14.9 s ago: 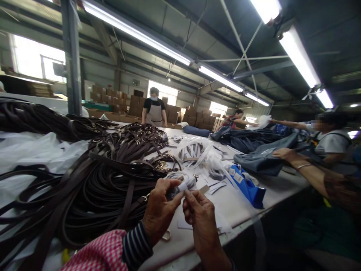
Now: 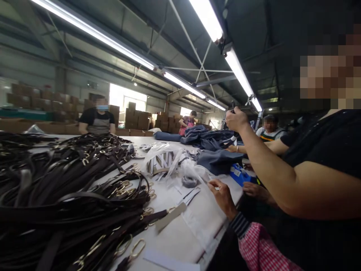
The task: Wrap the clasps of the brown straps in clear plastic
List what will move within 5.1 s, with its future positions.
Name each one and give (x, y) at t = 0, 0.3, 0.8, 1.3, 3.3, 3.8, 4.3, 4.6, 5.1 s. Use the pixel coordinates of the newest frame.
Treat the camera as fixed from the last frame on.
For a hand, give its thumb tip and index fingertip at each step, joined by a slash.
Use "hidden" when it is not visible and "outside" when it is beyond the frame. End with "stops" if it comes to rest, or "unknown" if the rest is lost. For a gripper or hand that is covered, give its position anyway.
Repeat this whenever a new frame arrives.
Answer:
left hand: (225, 182)/(230, 180) (219, 198)/(215, 200) unknown

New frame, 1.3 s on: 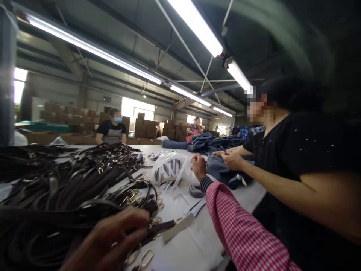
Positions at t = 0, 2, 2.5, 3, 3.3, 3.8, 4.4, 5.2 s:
bundle of brown straps: (73, 218) (73, 218) (73, 218) (73, 218) (73, 218) (73, 218) outside outside
right hand: (188, 155)/(190, 156) outside/(113, 259) (162, 202)/(163, 212) (154, 182)/(154, 177) (68, 215)/(71, 212) (53, 223)/(61, 224) outside (0, 244)/(24, 221)

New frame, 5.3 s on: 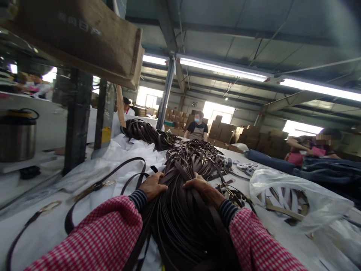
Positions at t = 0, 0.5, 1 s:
bundle of brown straps: (178, 209) (175, 215) (179, 201)
left hand: (166, 187)/(165, 177) (166, 186)/(163, 184) unknown

